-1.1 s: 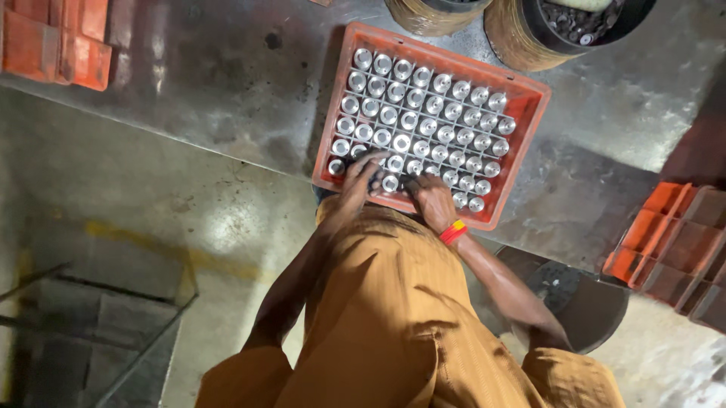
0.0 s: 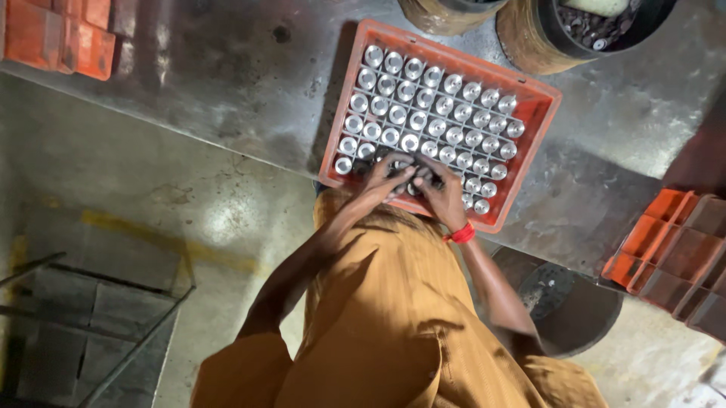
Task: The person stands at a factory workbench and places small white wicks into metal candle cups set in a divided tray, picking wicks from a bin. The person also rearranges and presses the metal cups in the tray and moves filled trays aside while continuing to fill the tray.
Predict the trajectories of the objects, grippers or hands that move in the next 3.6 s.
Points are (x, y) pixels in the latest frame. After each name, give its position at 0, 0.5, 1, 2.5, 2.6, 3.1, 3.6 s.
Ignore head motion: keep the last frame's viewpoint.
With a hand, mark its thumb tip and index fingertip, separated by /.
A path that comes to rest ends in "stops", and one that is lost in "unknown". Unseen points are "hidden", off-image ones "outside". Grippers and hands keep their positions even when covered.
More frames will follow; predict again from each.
handful of small dark wick pieces: (397, 170) (378, 169) (392, 168) (383, 146) (396, 148) (374, 149) (393, 146)
left hand: (411, 170)/(410, 164) (383, 149)/(388, 155) (399, 151)/(408, 157) (399, 141)/(399, 136) (409, 144)/(406, 141) (383, 136)/(389, 141) (403, 141)/(403, 136)
right hand: (412, 181)/(416, 161) (429, 157)/(427, 146) (426, 154)/(425, 146) (433, 131)/(442, 111) (409, 153)/(413, 144) (451, 87)/(447, 77) (411, 149)/(412, 140)

